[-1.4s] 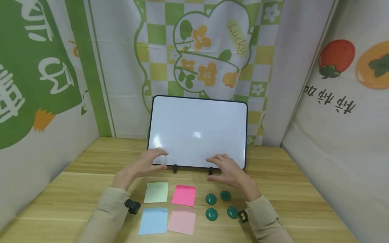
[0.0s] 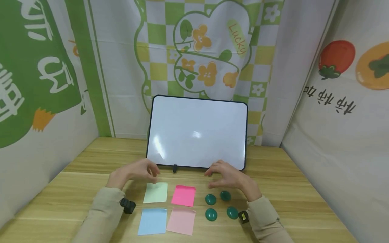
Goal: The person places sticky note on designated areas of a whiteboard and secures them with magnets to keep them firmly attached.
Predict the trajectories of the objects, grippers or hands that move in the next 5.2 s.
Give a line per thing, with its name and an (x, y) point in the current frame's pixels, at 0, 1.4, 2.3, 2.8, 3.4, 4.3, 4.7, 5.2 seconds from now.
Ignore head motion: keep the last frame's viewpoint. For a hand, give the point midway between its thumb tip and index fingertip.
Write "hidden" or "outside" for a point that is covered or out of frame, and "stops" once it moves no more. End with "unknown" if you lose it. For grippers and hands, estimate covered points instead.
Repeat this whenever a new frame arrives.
light green sticky note: (156, 192) (156, 192) (157, 188) (159, 183) (160, 178) stops
right hand: (202, 180) (203, 186) (203, 190) (204, 193) (204, 197) stops

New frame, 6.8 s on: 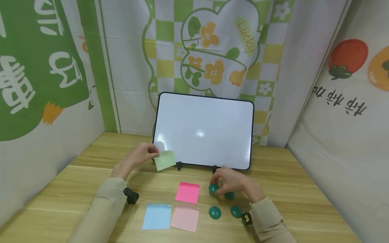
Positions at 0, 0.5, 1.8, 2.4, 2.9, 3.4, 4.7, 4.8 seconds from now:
light green sticky note: (165, 161) (166, 152) (168, 139) (167, 136) stops
round green magnet: (214, 189) (214, 189) (213, 186) (213, 186) (212, 184) (211, 178) (198, 153) (197, 151)
left hand: (155, 154) (155, 146) (160, 132) (161, 129) stops
right hand: (208, 188) (207, 188) (207, 186) (207, 186) (206, 183) (205, 179) (193, 153) (192, 151)

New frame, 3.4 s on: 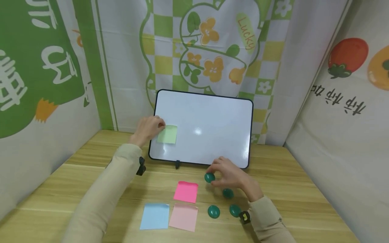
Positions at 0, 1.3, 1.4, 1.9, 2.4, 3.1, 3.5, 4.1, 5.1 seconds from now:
round green magnet: (210, 178) (197, 152) (196, 150) (189, 143) (182, 138) (176, 135) (175, 132) (173, 127) (171, 126)
right hand: (204, 178) (192, 152) (191, 150) (184, 144) (178, 139) (171, 136) (170, 132) (167, 127) (166, 124)

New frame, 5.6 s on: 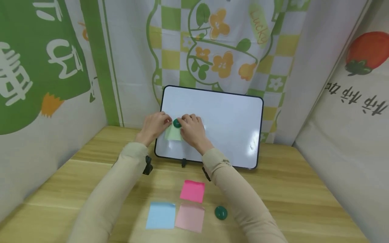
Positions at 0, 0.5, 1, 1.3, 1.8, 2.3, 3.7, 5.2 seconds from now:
left hand: (167, 122) (165, 123) (165, 124) (166, 128) (167, 133) (167, 140) (165, 165) (161, 190)
right hand: (175, 123) (181, 126) (184, 130) (187, 134) (191, 140) (193, 144) (204, 166) (212, 188)

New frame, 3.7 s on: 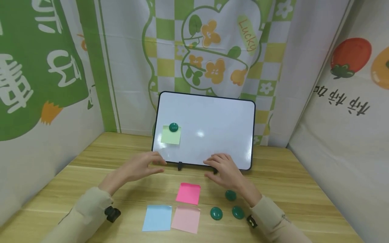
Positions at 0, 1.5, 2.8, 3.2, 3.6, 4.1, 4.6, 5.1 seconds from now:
left hand: (161, 167) (157, 192) (155, 202) (152, 206) stops
right hand: (199, 168) (206, 188) (205, 200) (206, 203) (206, 207) (208, 210) (209, 212) (209, 213)

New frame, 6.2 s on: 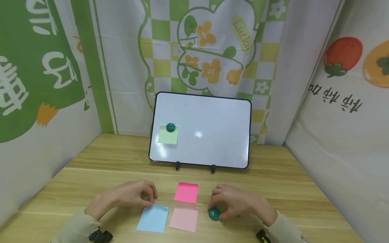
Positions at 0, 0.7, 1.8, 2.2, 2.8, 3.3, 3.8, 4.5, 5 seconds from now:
light blue sticky note: (153, 218) (154, 216) (162, 202) (165, 198) (170, 188) (177, 178) (181, 171) (186, 159) (190, 151)
round green magnet: (214, 213) (214, 213) (216, 205) (214, 200) (213, 195) (210, 187) (209, 179) (204, 168) (203, 160)
left hand: (148, 204) (150, 202) (157, 189) (158, 185) (163, 177) (168, 167) (172, 161) (175, 150) (178, 142)
right hand: (208, 212) (209, 210) (210, 203) (208, 199) (208, 195) (205, 186) (203, 179) (199, 168) (198, 160)

